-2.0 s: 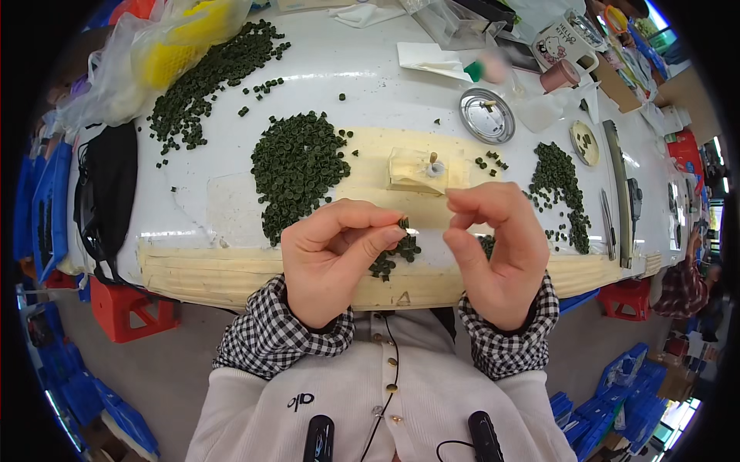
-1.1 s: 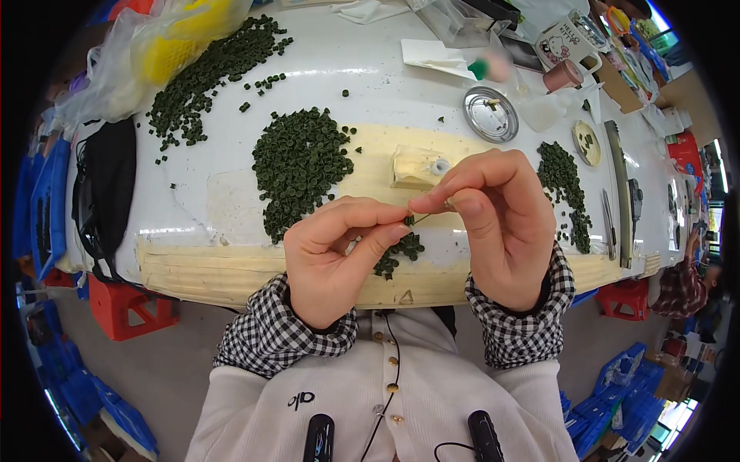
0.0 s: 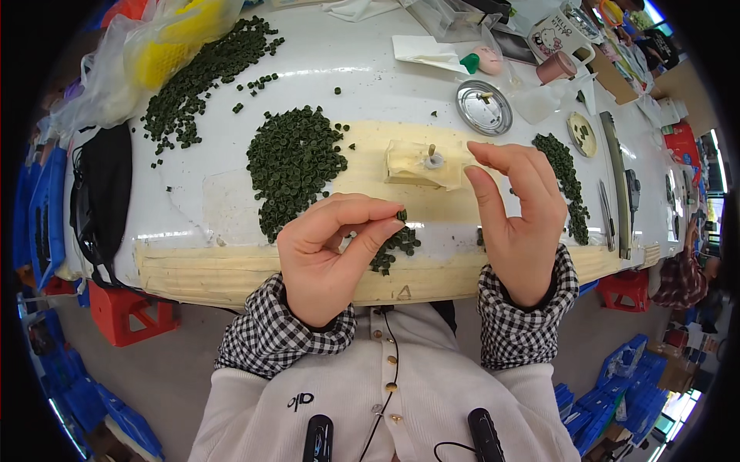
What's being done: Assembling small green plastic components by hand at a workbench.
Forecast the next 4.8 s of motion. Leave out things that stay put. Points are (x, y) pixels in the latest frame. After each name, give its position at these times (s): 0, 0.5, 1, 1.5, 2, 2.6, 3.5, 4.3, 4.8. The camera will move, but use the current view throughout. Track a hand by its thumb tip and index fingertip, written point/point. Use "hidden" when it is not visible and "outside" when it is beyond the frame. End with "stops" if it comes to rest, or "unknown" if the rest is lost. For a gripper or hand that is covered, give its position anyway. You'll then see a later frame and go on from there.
small green plastic component: (401, 215) (363, 246) hidden hidden hidden hidden hidden hidden hidden
small green plastic cap: hidden hidden hidden hidden hidden hidden (426, 240) (405, 229) (399, 229)
left hand: (387, 229)/(392, 211) (352, 255)/(352, 241) (346, 258)/(348, 243) (368, 257)/(370, 241) (373, 258)/(380, 243) (321, 200)/(316, 194) (385, 239)/(394, 221) (385, 244)/(391, 224) (382, 240)/(387, 219)
right hand: (475, 171)/(482, 157) (478, 236)/(486, 229) (473, 229)/(485, 228) (402, 276)/(393, 243) (413, 269)/(408, 242) (435, 256)/(432, 237) (427, 251)/(429, 233) (410, 238)/(416, 225) (408, 243)/(408, 221)

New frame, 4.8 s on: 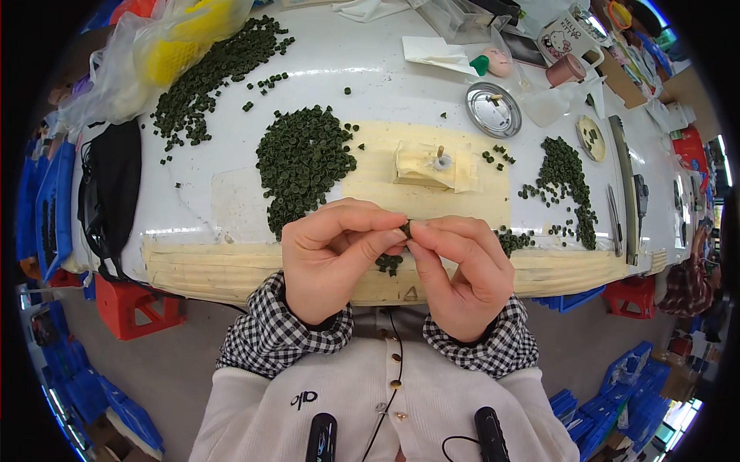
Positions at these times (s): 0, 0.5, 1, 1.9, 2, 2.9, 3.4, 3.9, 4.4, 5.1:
thin glue applicator needle: (441, 154) (441, 154) (441, 154) (441, 154) (441, 154) (476, 165) (423, 218) (453, 161) (443, 150) (443, 150)
right hand: (417, 244)/(417, 222) (416, 254)/(412, 230) (418, 254)/(416, 225) (422, 252)/(412, 229) (422, 253)/(413, 228) (499, 159)/(506, 153) (431, 206)/(441, 200) (461, 149)/(475, 150) (448, 212)/(447, 177) (421, 252)/(404, 215)

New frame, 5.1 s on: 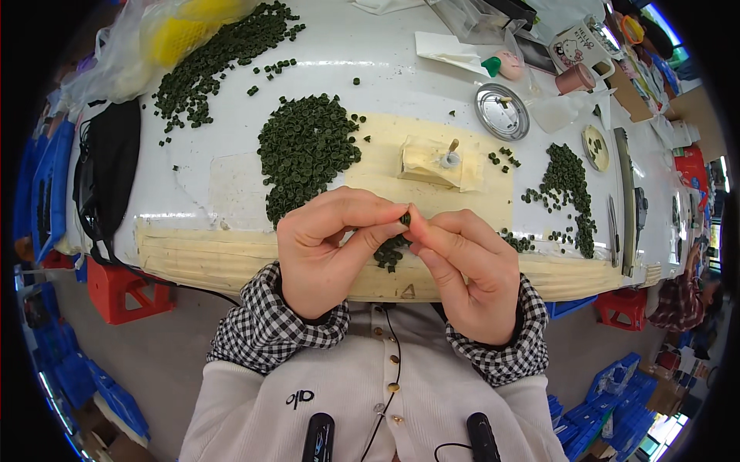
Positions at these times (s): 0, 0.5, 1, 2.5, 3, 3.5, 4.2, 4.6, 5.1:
small green plastic component: hidden hidden hidden hidden hidden hidden (409, 220) (415, 229) (412, 236)
small green plastic cap: hidden hidden hidden hidden hidden (469, 234) (440, 228) (422, 229) (416, 237)
left hand: (390, 227)/(401, 212) (390, 231)/(401, 213) (384, 229)/(391, 213) (303, 216)/(301, 209) (313, 209)/(309, 203) (361, 235)/(360, 219) (396, 221)/(412, 202) (397, 230)/(410, 221) (397, 242)/(408, 227)
right hand: (423, 250)/(409, 211) (423, 254)/(412, 216) (422, 252)/(411, 212) (469, 232)/(476, 225) (465, 237)/(470, 222) (480, 236)/(460, 219) (440, 241)/(441, 216) (426, 240)/(427, 220) (416, 250)/(420, 229)

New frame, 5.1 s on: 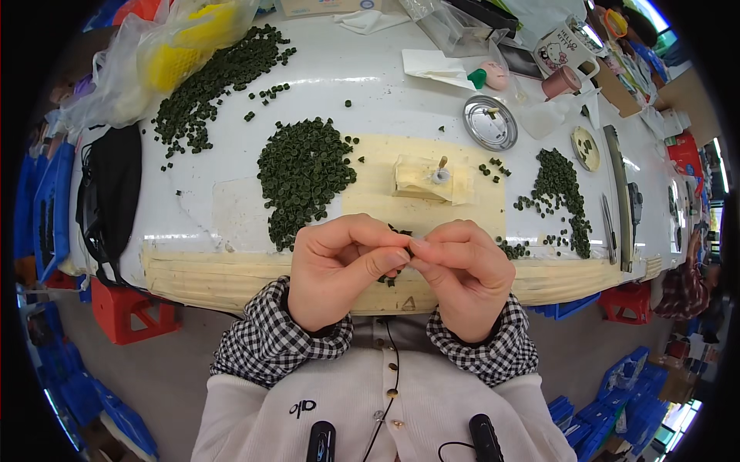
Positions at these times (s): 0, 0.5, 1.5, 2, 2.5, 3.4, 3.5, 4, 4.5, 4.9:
thin glue applicator needle: (443, 164) (443, 164) (443, 164) (443, 164) (461, 213) (453, 176) (459, 166) (452, 166) stops
small green plastic component: (408, 251) (404, 242) (407, 241) (405, 233) (407, 232) (404, 232) stops
left hand: (394, 258)/(404, 243) (389, 252)/(395, 231) (393, 250)/(401, 233) (390, 246)/(393, 226) (393, 248)/(397, 225) (389, 249)/(395, 226) (390, 247)/(394, 225) (383, 243)/(387, 220) (386, 242)/(392, 222) (388, 243)/(394, 223)
right hand: (413, 263)/(415, 244) (411, 264)/(409, 240) (417, 263)/(411, 236) (462, 176)/(472, 152) (472, 200)/(489, 187) (467, 174)/(476, 175) (468, 157)/(481, 156) (438, 238)/(432, 210) (417, 263)/(404, 227) (418, 262)/(405, 229)

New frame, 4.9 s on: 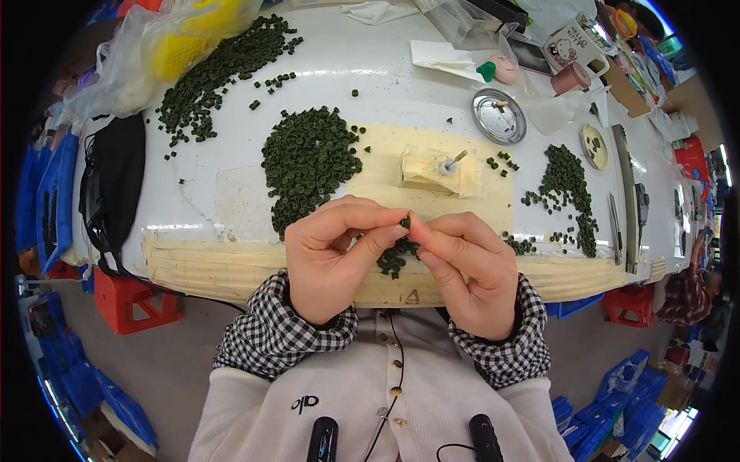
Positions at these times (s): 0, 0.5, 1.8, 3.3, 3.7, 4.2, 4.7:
small green plastic component: hidden hidden hidden (417, 239) (416, 230) (407, 219) (410, 224)
small green plastic cap: hidden hidden (460, 251) (424, 239) hidden hidden hidden
left hand: (393, 235)/(399, 214) (391, 237)/(399, 220) (360, 250)/(364, 238) (401, 239)/(413, 232) (399, 229)/(408, 223) (393, 233)/(399, 210) (393, 237)/(402, 215)
right hand: (423, 254)/(411, 220) (462, 240)/(464, 209) (466, 258)/(453, 241) (424, 246)/(426, 219) (422, 246)/(423, 216) (415, 253)/(413, 218) unknown

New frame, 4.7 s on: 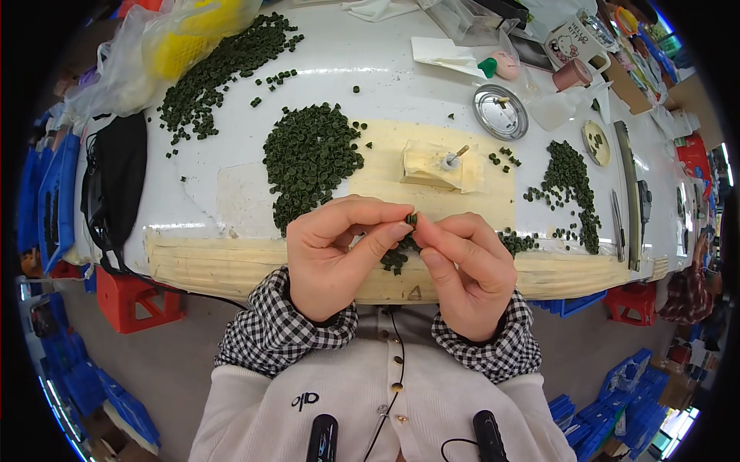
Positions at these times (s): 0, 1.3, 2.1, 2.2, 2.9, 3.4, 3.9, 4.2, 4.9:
thin glue applicator needle: (460, 152) (459, 156) (435, 214) (436, 212) (452, 150) stops
small green plastic component: (412, 219) (411, 220) (413, 220) (412, 220) (398, 209) (403, 214) (409, 221) stops
left hand: (395, 233)/(404, 210) (389, 229)/(400, 212) (393, 231)/(402, 213) (390, 230)/(401, 213) (384, 224)/(390, 201) (388, 225)/(396, 204) (389, 229)/(399, 212) stops

